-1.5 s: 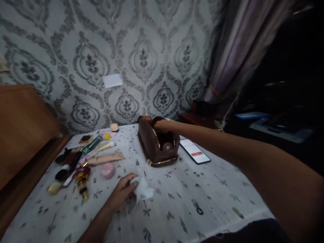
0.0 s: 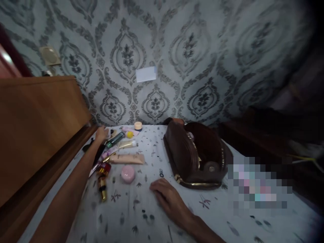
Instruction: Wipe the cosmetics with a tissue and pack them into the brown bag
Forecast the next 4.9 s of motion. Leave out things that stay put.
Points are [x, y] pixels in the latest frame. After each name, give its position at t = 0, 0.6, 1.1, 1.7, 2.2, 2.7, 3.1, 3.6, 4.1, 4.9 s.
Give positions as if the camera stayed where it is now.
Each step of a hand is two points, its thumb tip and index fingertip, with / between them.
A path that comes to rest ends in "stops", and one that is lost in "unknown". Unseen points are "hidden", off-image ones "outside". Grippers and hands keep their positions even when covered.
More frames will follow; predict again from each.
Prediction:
white tissue: hidden hidden [135, 189] [129, 213] [146, 199] [163, 213] [154, 197] [135, 217] [160, 219] [136, 210]
square gold compact with black round label: [108, 133] [122, 155] [143, 188] [146, 205] [147, 204] [148, 197] [151, 207] [147, 204] [146, 200] [147, 203]
right hand: [155, 191]/[148, 191] [158, 194]/[150, 191] [157, 194]/[152, 178] [155, 225]/[149, 181] [151, 226]/[150, 176] [152, 226]/[154, 173] [152, 227]/[154, 173] [152, 226]/[154, 173] [155, 220]/[152, 175] [152, 225]/[148, 183]

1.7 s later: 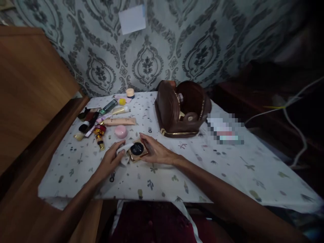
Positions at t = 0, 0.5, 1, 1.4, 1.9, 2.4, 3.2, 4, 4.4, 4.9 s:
white tissue: [123, 154] [136, 145] [148, 151] [143, 143] [127, 156] [146, 156] [129, 152] [134, 158] [147, 163] [130, 156]
left hand: [125, 150]/[127, 141] [131, 144]/[137, 142] [145, 154]/[151, 154] [136, 145]/[142, 143] [122, 165]/[133, 153] [136, 167]/[148, 157] [124, 159]/[130, 147] [123, 174]/[133, 155] [134, 178]/[148, 161] [125, 164]/[129, 148]
right hand: [142, 159]/[139, 133] [140, 161]/[140, 129] [141, 161]/[143, 127] [141, 161]/[143, 127] [141, 161]/[143, 126] [143, 158]/[141, 128] [141, 160]/[137, 134] [145, 162]/[138, 142] [145, 159]/[138, 144] [147, 158]/[141, 140]

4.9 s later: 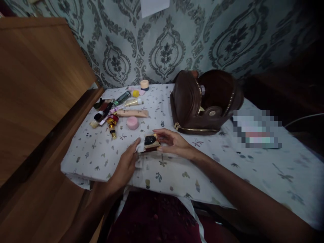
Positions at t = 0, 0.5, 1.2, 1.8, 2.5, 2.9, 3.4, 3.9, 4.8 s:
white tissue: [140, 146] [139, 155] [147, 141] [147, 142] [152, 142] [136, 130] [157, 136] [146, 142] [141, 128]
square gold compact with black round label: [151, 142] [152, 140] [159, 140] [157, 141] [160, 140] [153, 138] [163, 138] [155, 135] [156, 135]
left hand: [135, 153]/[140, 138] [144, 146]/[144, 140] [147, 143]/[149, 130] [141, 143]/[147, 128] [144, 142]/[155, 132] [130, 112]/[132, 124] [154, 132]/[157, 131] [141, 132]/[149, 123] [135, 129]/[141, 119]
right hand: [157, 150]/[152, 133] [161, 139]/[156, 128] [155, 148]/[154, 128] [156, 146]/[156, 144] [159, 143]/[156, 140] stops

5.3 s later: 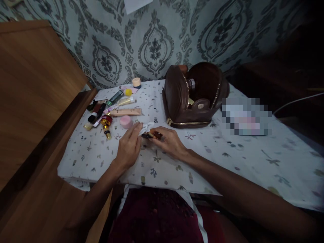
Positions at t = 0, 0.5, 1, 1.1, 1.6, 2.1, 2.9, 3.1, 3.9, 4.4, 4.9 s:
white tissue: [145, 128] [138, 130] [135, 129] [136, 130] [156, 134] [148, 131] [135, 134] [139, 132] [144, 132] [136, 134] [142, 134]
square gold compact with black round label: [151, 135] [151, 134] [148, 136] [148, 136] [149, 137] [151, 138] [148, 136] [150, 136] [151, 137] [149, 135] [159, 136]
left hand: [139, 136]/[145, 124] [137, 136]/[139, 126] [130, 137]/[135, 125] [130, 138]/[135, 126] [148, 146]/[156, 133] [138, 142]/[146, 129] [132, 139]/[136, 127] [134, 139]/[140, 127] [135, 140]/[143, 128] [135, 138]/[139, 128] [148, 144]/[159, 133]
right hand: [150, 137]/[150, 136] [151, 138]/[150, 121] [151, 141]/[152, 140] [150, 141]/[151, 141] [152, 142]/[151, 142] [151, 142]/[151, 141] [150, 140]/[149, 127] [150, 141]/[150, 125] [151, 141]/[151, 139] [151, 137]/[150, 125] [152, 141]/[153, 120]

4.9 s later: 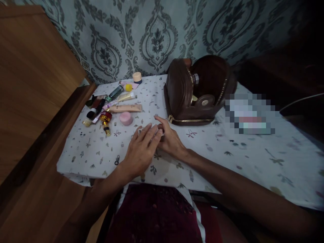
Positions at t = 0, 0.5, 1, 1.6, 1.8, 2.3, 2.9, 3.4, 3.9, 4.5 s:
white tissue: [143, 131] [150, 130] [139, 130] [155, 132] [144, 130] [143, 132] [156, 128] [135, 128] [143, 139] [141, 137]
square gold compact with black round label: [160, 134] [155, 134] [153, 133] [159, 134] [154, 133] [153, 131] [156, 120] [150, 126] [150, 129] [150, 134]
left hand: [149, 142]/[160, 131] [140, 138]/[151, 125] [137, 138]/[143, 124] [144, 141]/[157, 130] [138, 136]/[146, 123] [142, 139]/[145, 123] [151, 143]/[167, 131] [141, 129]/[140, 118] [137, 140]/[148, 132] [141, 137]/[143, 133]
right hand: [152, 138]/[153, 116] [151, 138]/[154, 138] [151, 136]/[152, 133] [152, 138]/[152, 133] [152, 138]/[154, 134] [151, 128]/[149, 127] [166, 111]/[153, 120] [158, 120]/[152, 121] [154, 130]/[151, 122] [151, 148]/[150, 117]

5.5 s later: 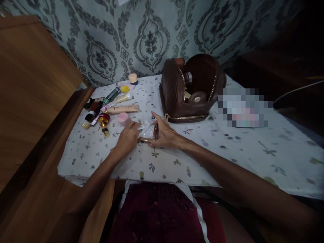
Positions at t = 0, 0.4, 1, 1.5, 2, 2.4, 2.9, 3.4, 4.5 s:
white tissue: [143, 126] [140, 132] [149, 121] [157, 134] [135, 131] [152, 139] [141, 126] [147, 142] [136, 135]
square gold compact with black round label: [148, 133] [148, 133] [151, 132] [152, 138] [146, 132] [147, 130] [146, 132] [145, 132] [189, 54]
left hand: [138, 129]/[142, 125] [141, 131]/[141, 131] [153, 122]/[150, 122] [152, 133]/[159, 132] [135, 132]/[141, 129] [147, 141]/[156, 137] [137, 128]/[143, 124] [137, 144]/[147, 136] [136, 134]/[139, 131]
right hand: [149, 145]/[151, 111] [149, 144]/[150, 111] [149, 144]/[152, 111] [150, 144]/[152, 110] [150, 144]/[152, 109] [151, 141]/[151, 110] [149, 143]/[150, 111] [151, 142]/[146, 115] [192, 50]/[187, 52]

